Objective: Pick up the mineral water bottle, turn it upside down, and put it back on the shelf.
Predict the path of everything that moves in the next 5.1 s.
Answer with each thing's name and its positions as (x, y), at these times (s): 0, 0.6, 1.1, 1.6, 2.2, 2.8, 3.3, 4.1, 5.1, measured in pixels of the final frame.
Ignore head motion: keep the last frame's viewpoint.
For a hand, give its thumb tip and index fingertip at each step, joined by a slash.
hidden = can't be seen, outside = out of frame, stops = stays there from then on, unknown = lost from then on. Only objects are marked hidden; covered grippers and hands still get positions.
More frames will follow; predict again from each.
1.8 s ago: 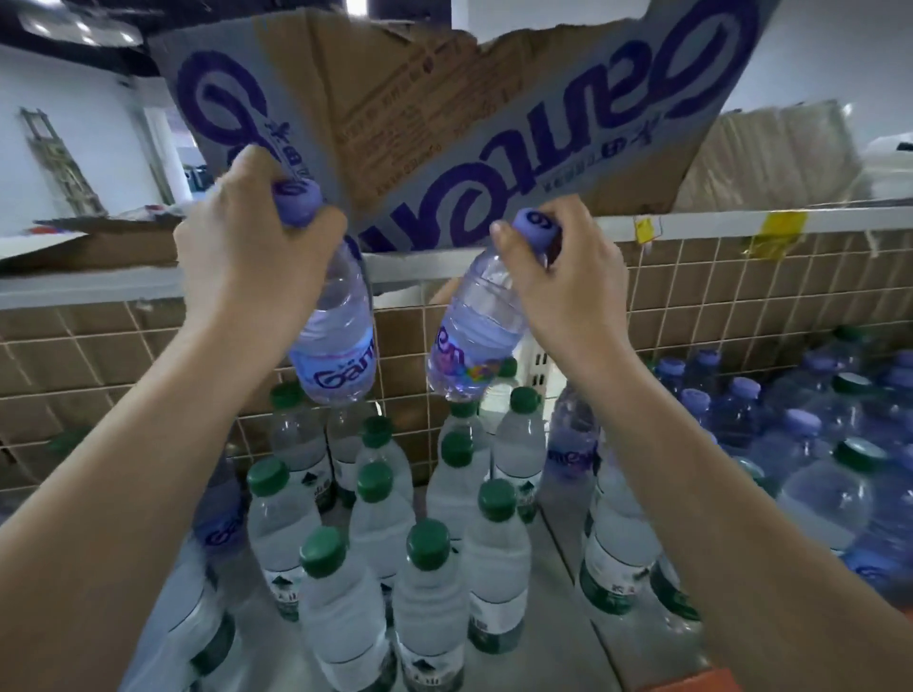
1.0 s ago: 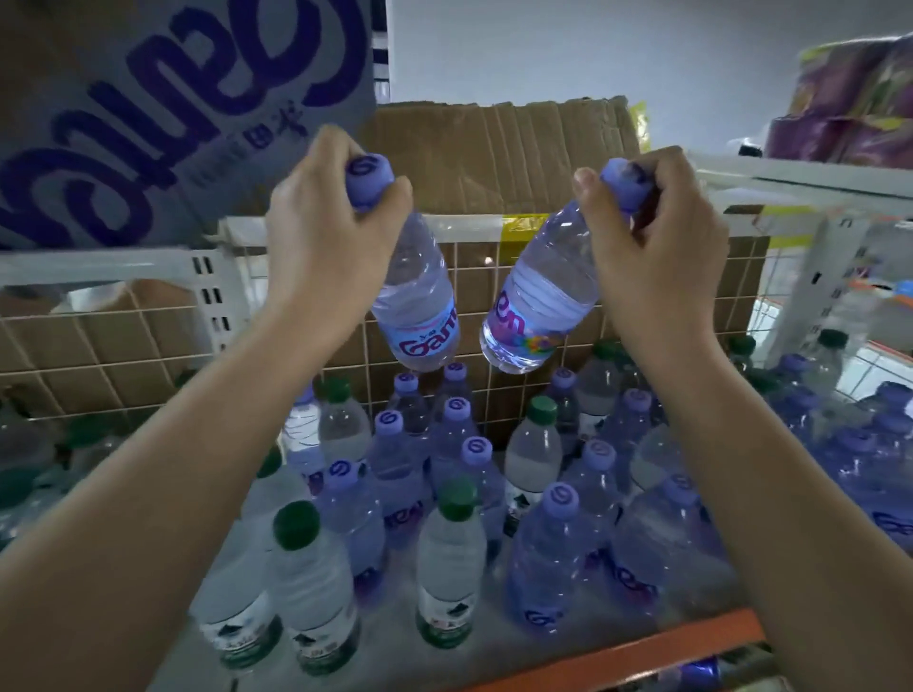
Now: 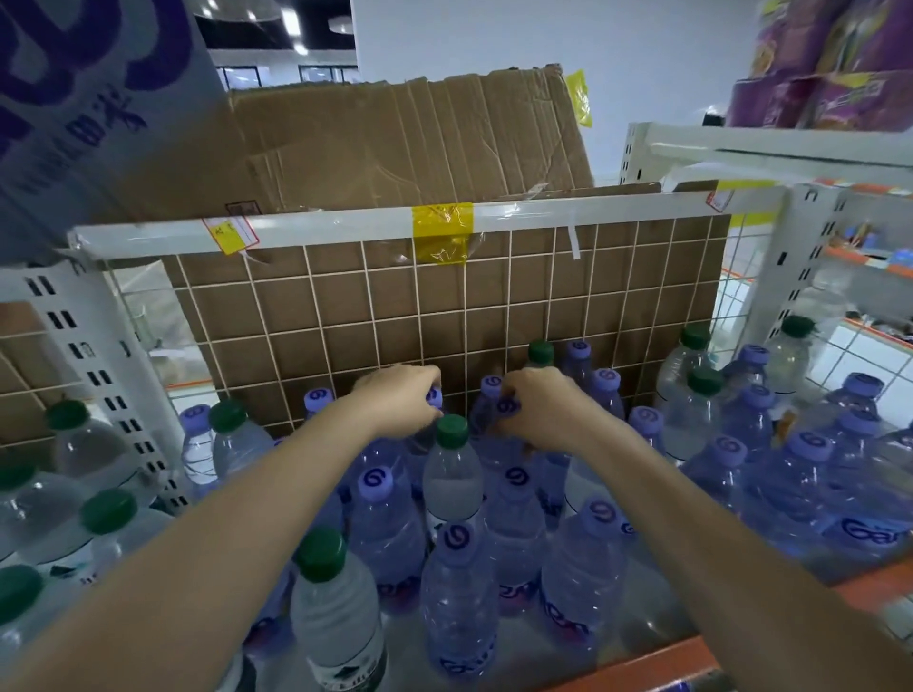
purple-capped Ganten water bottle: (421, 439) (430, 460) stops
green-capped Nongfu water bottle: (452, 478) (452, 478) (448, 474) (391, 352) outside hidden hidden outside outside
green-capped Nongfu water bottle: (585, 485) (585, 485) (593, 470) (587, 354) outside hidden outside outside outside
left hand: (437, 406)/(432, 398) (462, 381)/(433, 411) (475, 437)/(441, 429) (376, 216)/(338, 231) unknown
right hand: (497, 420)/(507, 410) (542, 410)/(575, 404) (572, 413)/(600, 406) (578, 187)/(631, 181) outside unknown

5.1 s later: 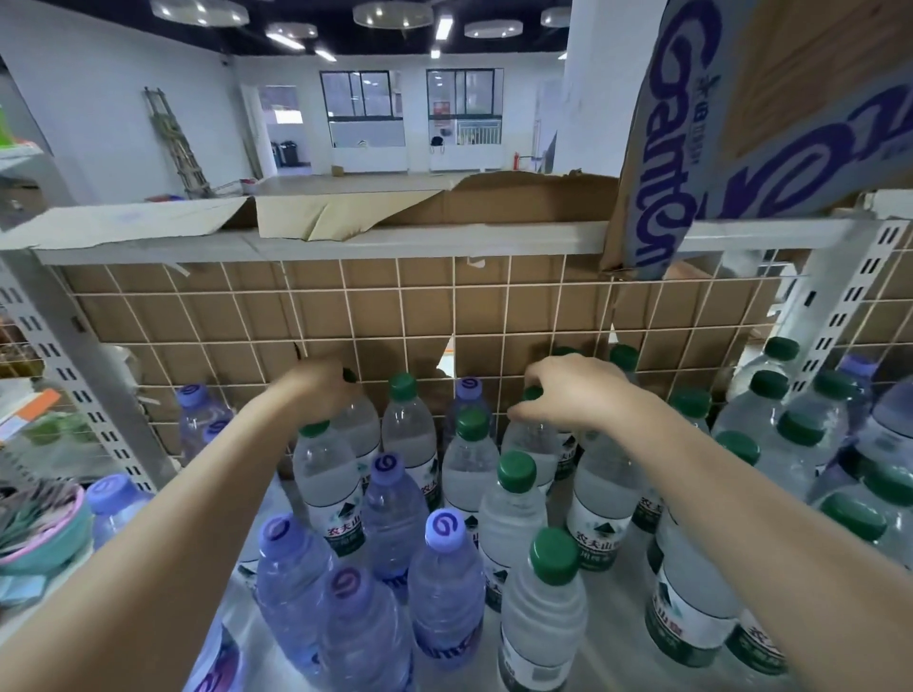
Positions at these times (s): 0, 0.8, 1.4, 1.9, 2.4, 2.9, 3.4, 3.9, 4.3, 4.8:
green-capped Nongfu water bottle: (355, 425) (353, 397) hidden hidden hidden hidden hidden hidden hidden hidden
purple-capped Ganten water bottle: (394, 521) (395, 516) (394, 386) (824, 376) outside outside outside outside outside outside
purple-capped Ganten water bottle: (468, 402) (458, 416) (528, 293) outside outside outside outside outside outside outside
left hand: (357, 385)/(344, 397) (401, 479)/(390, 469) (419, 275)/(392, 288) unknown
right hand: (505, 407)/(528, 389) (469, 402)/(463, 402) (559, 189)/(585, 213) outside outside outside outside outside outside outside

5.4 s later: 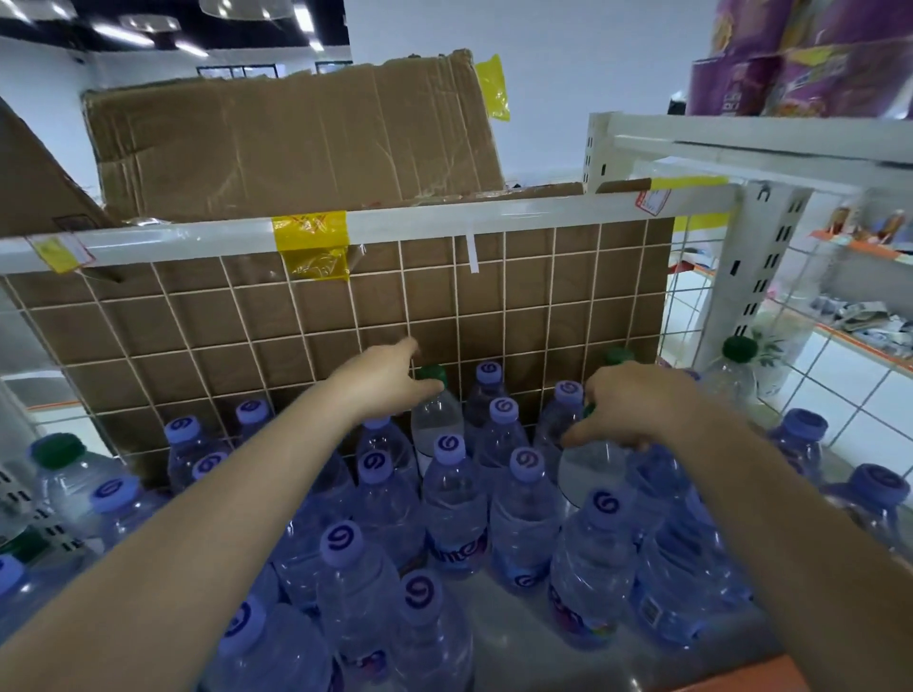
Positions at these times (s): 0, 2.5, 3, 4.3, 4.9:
green-capped Nongfu water bottle: (437, 418) hidden outside outside hidden
green-capped Nongfu water bottle: (592, 468) outside outside hidden hidden
right hand: (558, 433)/(603, 428) outside outside outside outside

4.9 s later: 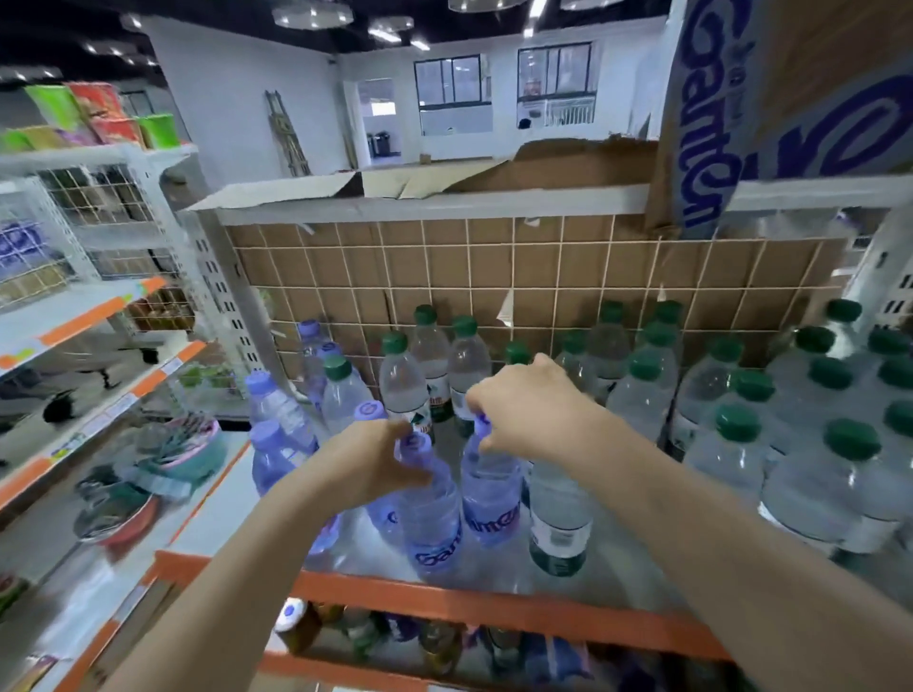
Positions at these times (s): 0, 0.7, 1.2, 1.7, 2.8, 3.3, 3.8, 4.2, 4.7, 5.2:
purple-capped Ganten water bottle: (427, 509) (408, 510) (655, 551) outside outside outside outside outside outside outside
purple-capped Ganten water bottle: (491, 482) (458, 450) (632, 443) outside outside outside outside outside outside outside
right hand: (482, 423)/(484, 410) (441, 406)/(467, 385) (618, 308)/(645, 320) outside outside outside outside outside outside outside

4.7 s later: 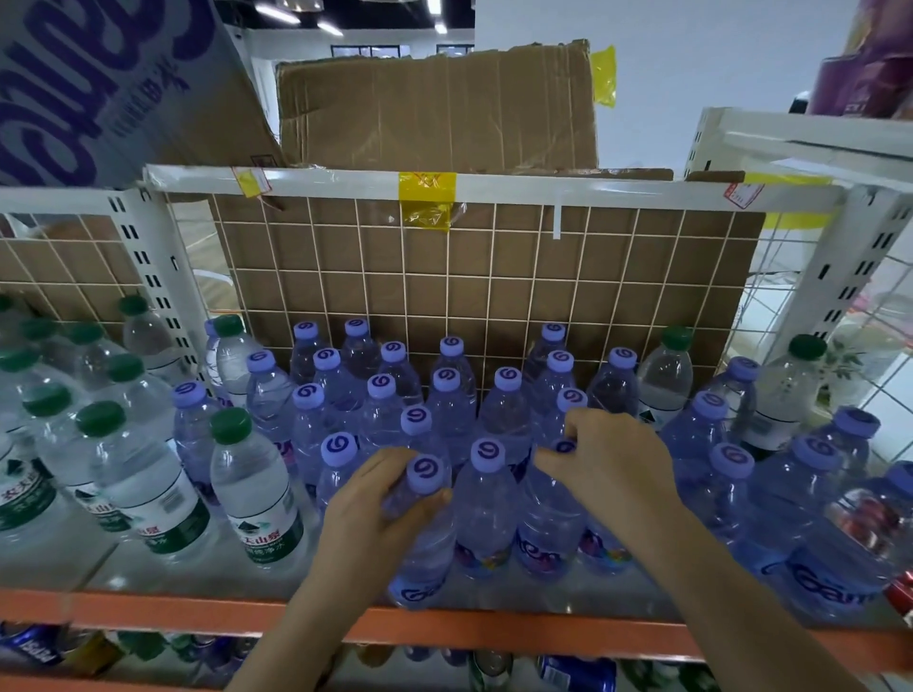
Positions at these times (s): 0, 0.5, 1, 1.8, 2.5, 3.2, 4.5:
purple-capped Ganten water bottle: (422, 531) (407, 524) (384, 527) (400, 544) hidden hidden hidden
purple-capped Ganten water bottle: (551, 514) (551, 536) (549, 538) (561, 536) hidden hidden hidden
green-capped Nongfu water bottle: (663, 378) (663, 378) (663, 378) (663, 378) (667, 387) (689, 240) outside
green-capped Nongfu water bottle: (783, 394) (783, 394) (783, 394) (783, 394) (784, 397) (874, 235) outside
left hand: (444, 492)/(439, 472) (421, 467)/(399, 469) (393, 467)/(375, 465) (574, 345)/(549, 316) (697, 361)/(676, 347) (728, 141)/(698, 151) outside
right hand: (540, 437)/(575, 446) (539, 445)/(580, 464) (541, 450)/(578, 467) (694, 341)/(717, 360) (768, 363)/(800, 363) (864, 159)/(901, 150) outside

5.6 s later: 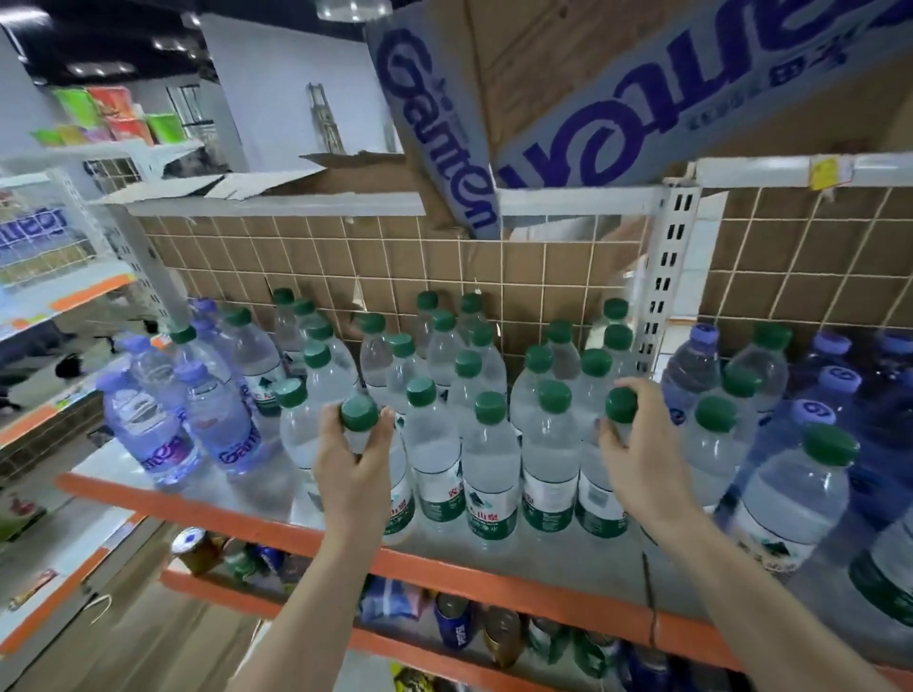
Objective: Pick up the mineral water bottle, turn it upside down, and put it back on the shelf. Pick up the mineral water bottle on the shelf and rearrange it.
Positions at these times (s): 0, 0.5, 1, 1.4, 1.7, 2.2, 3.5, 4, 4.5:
green-capped Nongfu water bottle: (378, 471) (369, 451) (309, 435) (309, 435) (309, 435) (309, 435) hidden hidden hidden
green-capped Nongfu water bottle: (608, 468) (594, 467) (540, 489) hidden hidden hidden hidden hidden hidden
purple-capped Ganten water bottle: (147, 428) (147, 428) (147, 428) (147, 428) (147, 428) (146, 423) (382, 610) (765, 625) (785, 570)
purple-capped Ganten water bottle: (221, 418) (221, 418) (221, 418) (221, 418) (221, 418) (218, 415) (586, 649) outside outside
left hand: (389, 408)/(379, 413) (379, 394)/(365, 382) (307, 400)/(295, 373) (129, 409)/(108, 400) (120, 413)/(72, 401) (155, 426)/(138, 412) (430, 661)/(385, 573) (855, 685)/(820, 589) (858, 607)/(866, 511)
right hand: (598, 419)/(607, 391) (595, 422)/(605, 386) (511, 375)/(518, 344) (253, 401)/(251, 386) (182, 418)/(191, 394) (184, 425)/(225, 389) (523, 660)/(570, 582) outside outside

